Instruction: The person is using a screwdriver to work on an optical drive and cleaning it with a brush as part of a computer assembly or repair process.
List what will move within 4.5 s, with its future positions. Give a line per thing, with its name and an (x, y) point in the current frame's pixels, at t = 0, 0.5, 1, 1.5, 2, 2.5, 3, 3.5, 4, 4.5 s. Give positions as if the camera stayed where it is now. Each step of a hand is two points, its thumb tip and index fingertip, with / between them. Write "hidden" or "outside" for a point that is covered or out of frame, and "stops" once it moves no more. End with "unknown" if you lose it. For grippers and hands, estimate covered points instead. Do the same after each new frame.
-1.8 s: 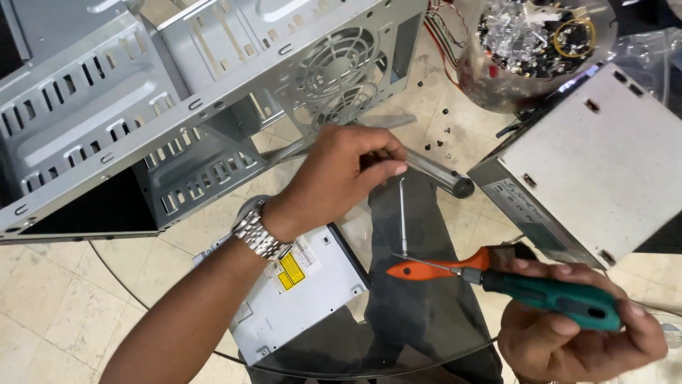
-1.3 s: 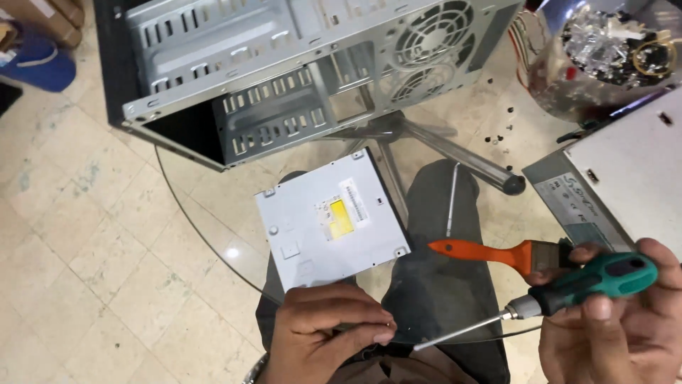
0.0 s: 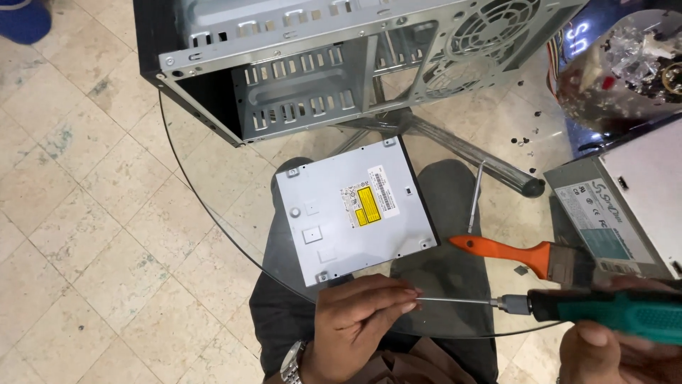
green-handled screwdriver: (559, 306) (571, 278) (548, 260) (546, 261) (530, 267) (518, 274) (497, 263) (452, 246) (479, 240) (483, 238)
small screw: (418, 299) (442, 263) (438, 250) (440, 251) (438, 248) (439, 248) (436, 245) (425, 245) (423, 242) hidden
left hand: (413, 305)/(415, 291) (418, 276)/(410, 261) (399, 260)/(402, 244) (401, 258)/(401, 242) (398, 258)/(401, 242) (394, 258)/(399, 242) (392, 260)/(399, 244) (397, 263)/(401, 246) (459, 275)/(436, 235) (474, 257)/(464, 221)
right hand: (617, 304)/(623, 307) (632, 288)/(640, 261) (577, 256)/(599, 239) (570, 265)/(602, 233) (518, 268)/(553, 227) (509, 288)/(536, 234) (516, 292)/(556, 239) (508, 286)/(522, 211) (480, 258)/(509, 190) (498, 262)/(484, 198)

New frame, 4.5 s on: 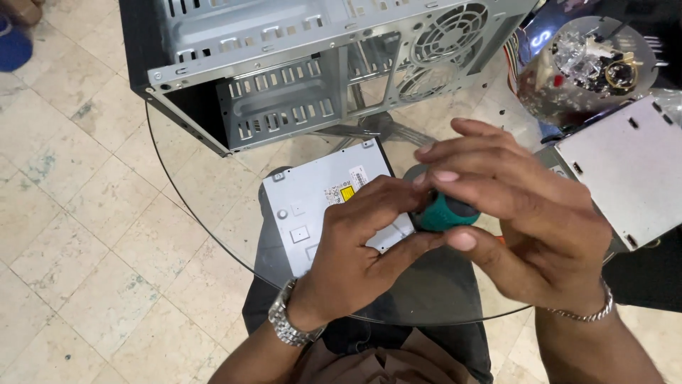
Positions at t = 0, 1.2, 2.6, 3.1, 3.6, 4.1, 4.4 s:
green-handled screwdriver: (439, 211) (446, 212) hidden hidden hidden (481, 253) (487, 256)
left hand: (439, 235)/(429, 203) (406, 275)/(410, 203) (396, 262)/(373, 197) (451, 212)/(447, 195) (470, 124)/(477, 146) (461, 154)/(449, 149) (478, 140)/(469, 145)
right hand: (454, 232)/(436, 177) (446, 232)/(445, 189) unknown

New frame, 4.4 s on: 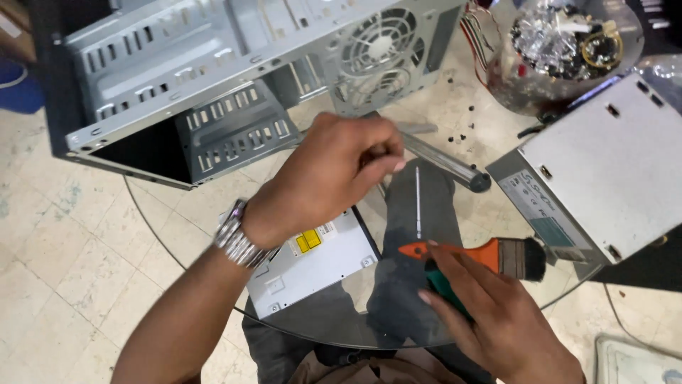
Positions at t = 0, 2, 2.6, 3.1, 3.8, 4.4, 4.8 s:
green-handled screwdriver: (439, 283) (435, 201) (418, 184) (411, 147) (358, 124) (334, 123) (277, 132)
small screw: hidden (253, 211) (292, 230) (315, 173) (284, 159) (273, 156) (234, 155)
left hand: (408, 163)/(397, 170) (249, 218)/(250, 201) (268, 235)/(249, 176) (301, 233)/(274, 174) (290, 233)/(276, 178) (289, 231)/(272, 175) (288, 240)/(274, 186)
right hand: (426, 301)/(429, 246) (464, 186)/(485, 169) (448, 168)/(472, 143) (415, 139)/(436, 138) (355, 117)/(376, 115) (331, 117)/(351, 107) (315, 157)/(260, 74)

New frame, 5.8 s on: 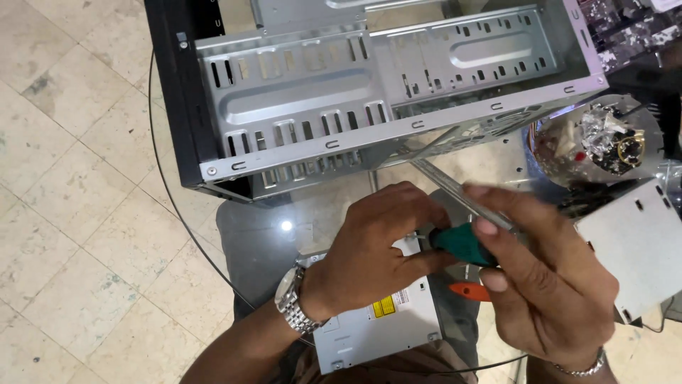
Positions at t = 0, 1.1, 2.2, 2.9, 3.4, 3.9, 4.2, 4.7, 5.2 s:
green-handled screwdriver: (458, 242) (466, 237) (471, 241) (472, 242) (478, 242) (483, 231) (482, 245) (473, 256) (569, 245)
left hand: (464, 259)/(447, 226) (446, 252)/(468, 219) (448, 261)/(469, 230) (448, 254)/(468, 223) (443, 251)/(455, 241) (447, 244)/(444, 243) (442, 242)/(446, 243) (441, 247)/(453, 246) (433, 311)/(435, 237)
right hand: (486, 271)/(487, 218) (473, 266)/(493, 211) (480, 264)/(490, 225) (480, 261)/(504, 211) (477, 263)/(491, 223) (485, 257)/(497, 219) (469, 270)/(479, 232) (459, 267)/(491, 233) (579, 275)/(659, 259)

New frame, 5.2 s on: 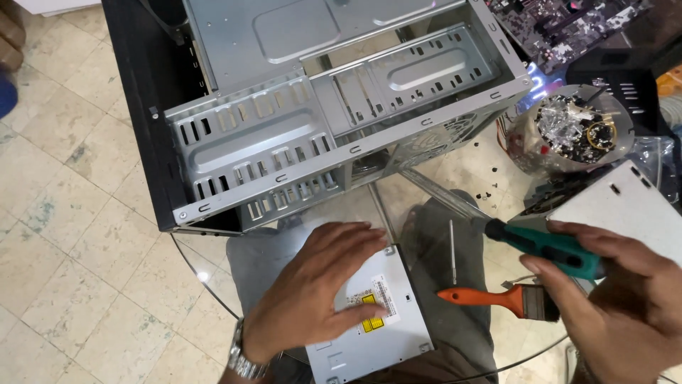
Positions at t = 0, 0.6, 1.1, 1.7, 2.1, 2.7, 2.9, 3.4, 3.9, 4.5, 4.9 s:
green-handled screwdriver: (511, 235) (466, 211) (466, 243) stops
silver optical drive with yellow label: (363, 317) (363, 317) (359, 314) (376, 300) (386, 301) (374, 325) (388, 333) (416, 352) (423, 352) (413, 349) (376, 321)
orange-handled paintbrush: (501, 300) (501, 300) (501, 300) (598, 344) (462, 381) outside outside outside outside outside (484, 274)
left hand: (389, 313)/(386, 244) outside/(331, 272) outside/(309, 275) outside/(320, 328) outside/(332, 333) outside/(307, 320) outside/(355, 313) outside/(419, 300) outside/(432, 300) outside/(427, 294) outside/(310, 313)
right hand: (522, 263)/(585, 237) (470, 241)/(489, 235) (485, 295)/(493, 270) (544, 334)/(560, 320) (419, 358)/(420, 339) outside/(418, 363) outside outside outside outside (431, 287)/(434, 276)

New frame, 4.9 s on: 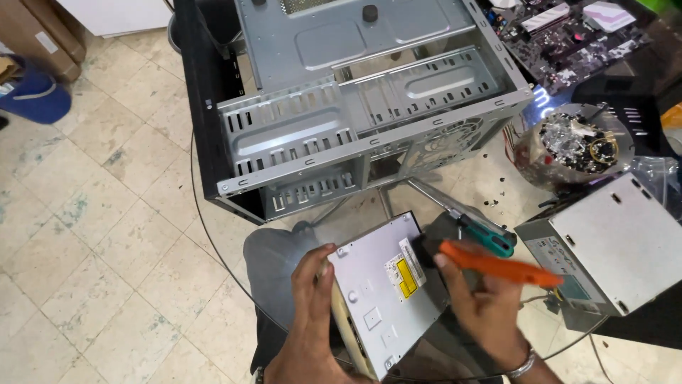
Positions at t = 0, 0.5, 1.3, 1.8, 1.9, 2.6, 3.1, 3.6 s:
silver optical drive with yellow label: (386, 293) (388, 296) (379, 285) (391, 299) (396, 299) (392, 293) (398, 286) (396, 287)
orange-handled paintbrush: (488, 263) (475, 306) (459, 364) (479, 215) (488, 215) (462, 352) (435, 381) (408, 370)
left hand: outside/(331, 264) outside/(374, 329) (391, 368)/(333, 304) outside/(377, 375) (342, 352)/(340, 321) (370, 338)/(385, 289) (385, 326)/(391, 287) (389, 313)/(390, 284)
right hand: (438, 272)/(441, 263) (414, 304)/(420, 280) (420, 336)/(427, 315) (453, 216)/(443, 194) (460, 213)/(451, 194) (445, 336)/(437, 316) (437, 348)/(439, 337) (437, 334)/(430, 323)

